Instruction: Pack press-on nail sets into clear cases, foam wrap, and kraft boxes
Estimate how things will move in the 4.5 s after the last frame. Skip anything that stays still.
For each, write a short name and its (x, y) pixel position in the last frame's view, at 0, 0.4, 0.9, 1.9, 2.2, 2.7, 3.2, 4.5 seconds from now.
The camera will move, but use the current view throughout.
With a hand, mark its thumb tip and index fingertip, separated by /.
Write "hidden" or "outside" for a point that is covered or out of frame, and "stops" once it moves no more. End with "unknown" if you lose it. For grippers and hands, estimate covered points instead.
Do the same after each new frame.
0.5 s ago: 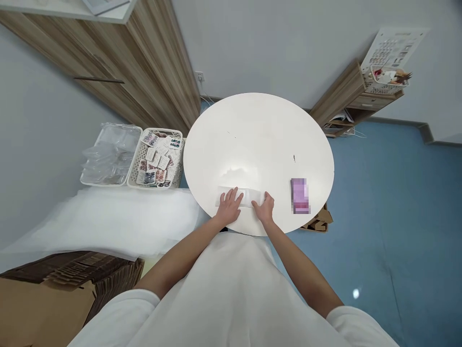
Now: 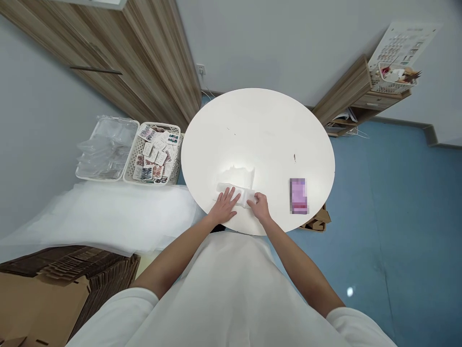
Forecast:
left hand: (236, 212)/(241, 195) (237, 214)/(239, 198) (232, 214)/(235, 199) (235, 204)/(235, 194) (234, 205)/(234, 194) (233, 211)/(237, 199) (226, 208)/(236, 197) (228, 192)/(228, 189)
right hand: (249, 201)/(252, 197) (243, 198)/(247, 192) (240, 204)/(239, 192) (240, 199)/(238, 194) (240, 194)/(240, 195) (248, 202)/(240, 198) (240, 207)/(233, 201) unknown

